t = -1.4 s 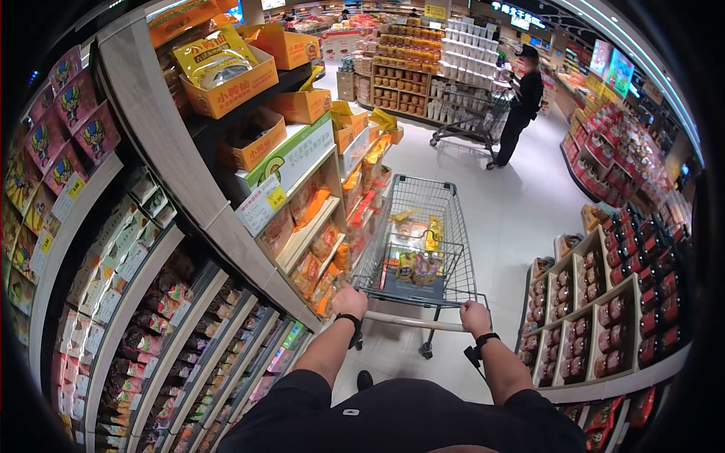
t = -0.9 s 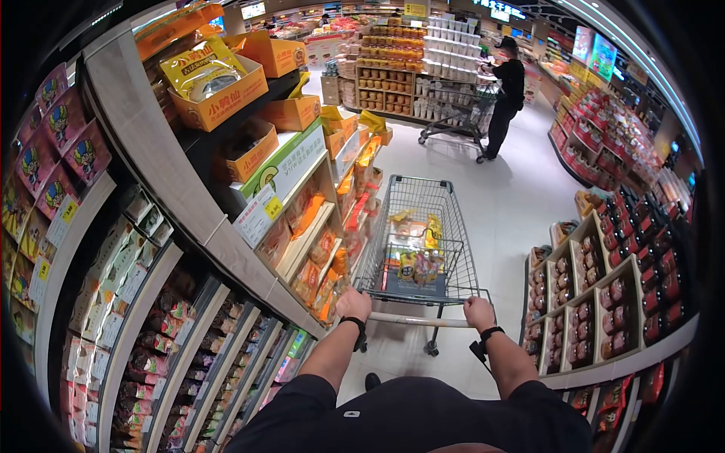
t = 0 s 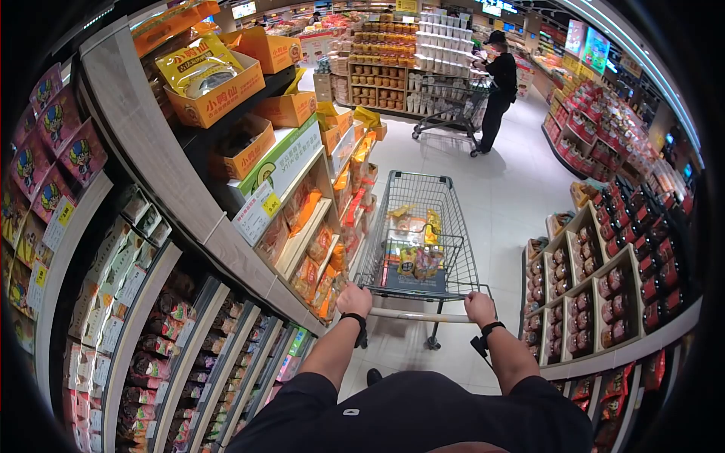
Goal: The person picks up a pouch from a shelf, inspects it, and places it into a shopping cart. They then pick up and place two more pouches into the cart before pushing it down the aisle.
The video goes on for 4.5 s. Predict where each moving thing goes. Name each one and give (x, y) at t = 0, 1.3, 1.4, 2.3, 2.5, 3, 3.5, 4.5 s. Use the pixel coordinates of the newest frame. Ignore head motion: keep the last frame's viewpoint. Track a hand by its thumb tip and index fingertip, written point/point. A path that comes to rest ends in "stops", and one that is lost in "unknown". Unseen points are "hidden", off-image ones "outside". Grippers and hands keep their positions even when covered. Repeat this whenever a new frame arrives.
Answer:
metal wire shopping cart with snack packets: (416, 242) (434, 253) (437, 254) (441, 273) (439, 288) (436, 311) (425, 330) (417, 357)
left hand: (364, 288)/(350, 288) (362, 299)/(350, 303) (356, 301)/(343, 305) (411, 448)/outside (406, 445)/(410, 451) outside outside outside

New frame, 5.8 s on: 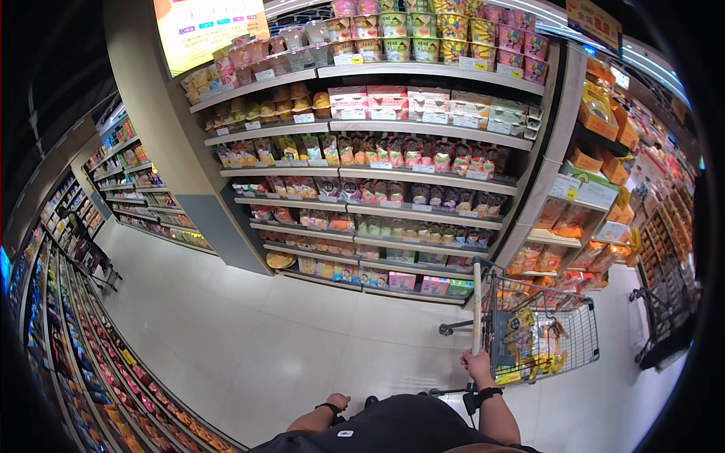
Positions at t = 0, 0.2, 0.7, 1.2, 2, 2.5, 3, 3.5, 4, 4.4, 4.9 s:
left hand: (350, 398)/(346, 404) (351, 398)/(347, 405) (351, 397)/(347, 403) (351, 395)/(347, 404) (350, 397)/(346, 405) (351, 394)/(347, 401) (353, 395)/(347, 400) (349, 395)/(344, 402) (346, 397)/(343, 403) (340, 399)/(338, 409) (315, 407)/(315, 417)

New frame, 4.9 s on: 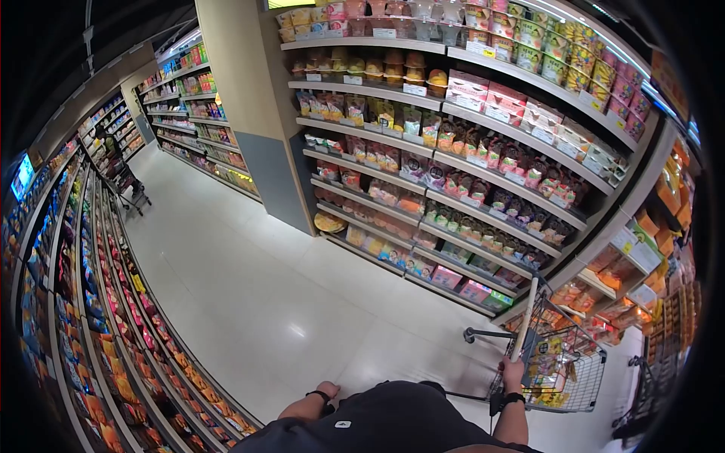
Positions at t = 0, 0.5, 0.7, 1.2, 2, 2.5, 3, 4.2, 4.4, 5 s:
metal wire shopping cart with snack packets: (555, 365) (551, 357) (555, 349) (542, 330) (485, 308) (456, 305) (447, 284) (417, 287) (415, 283) (422, 284)
left hand: (340, 386)/(335, 396) (336, 375)/(332, 384) (324, 356)/(322, 363) (305, 308)/(305, 318) (295, 245)/(291, 253) (272, 248)/(270, 256) (272, 249)/(272, 257) (275, 260)/(273, 265) (278, 248)/(277, 255) (273, 253)/(272, 260)
right hand: (505, 357)/(506, 358) (503, 348)/(514, 353) (523, 303)/(534, 305) (514, 289)/(521, 292) (461, 273)/(466, 287) (429, 272)/(428, 277) (417, 250)/(416, 254) (397, 242)/(399, 247) (397, 239)/(398, 244) (401, 238)/(403, 242)

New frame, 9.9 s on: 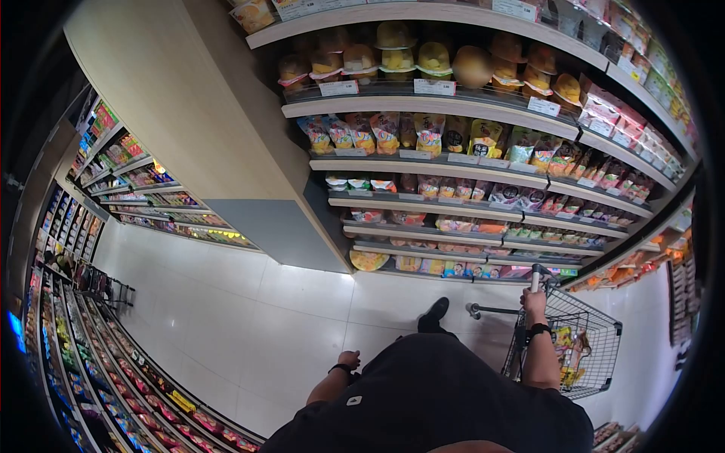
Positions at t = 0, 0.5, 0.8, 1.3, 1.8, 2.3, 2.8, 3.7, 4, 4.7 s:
left hand: (359, 351)/(360, 358) (356, 351)/(358, 359) (357, 351)/(359, 359) (360, 347)/(362, 355) (307, 238)/(306, 229) (272, 219)/(284, 184) (244, 238)/(248, 212) (236, 227)/(241, 203) (316, 312)/(320, 311) (358, 336)/(354, 337)

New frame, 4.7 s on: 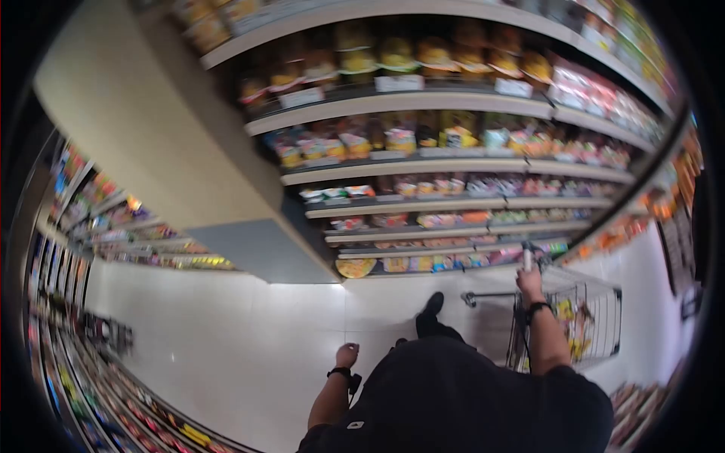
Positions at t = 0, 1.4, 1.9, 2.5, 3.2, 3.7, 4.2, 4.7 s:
metal wire shopping cart with snack packets: (569, 324) (591, 331) (611, 332) (627, 318) (635, 294) (645, 282) (648, 276) (652, 273)
left hand: (359, 346)/(355, 347) (413, 351)/(410, 354) (414, 403)/(407, 404) (436, 371)/(427, 376) (505, 309)/(497, 314) (492, 325)/(488, 332) (532, 290)/(526, 295) (525, 321)/(521, 329)
right hand: (519, 269)/(522, 270) (532, 340)/(539, 333) (560, 347)/(566, 334) (594, 328)/(597, 320) (611, 316)/(613, 313) (620, 291)/(622, 291) (624, 286)/(627, 283) (623, 246)/(629, 233)

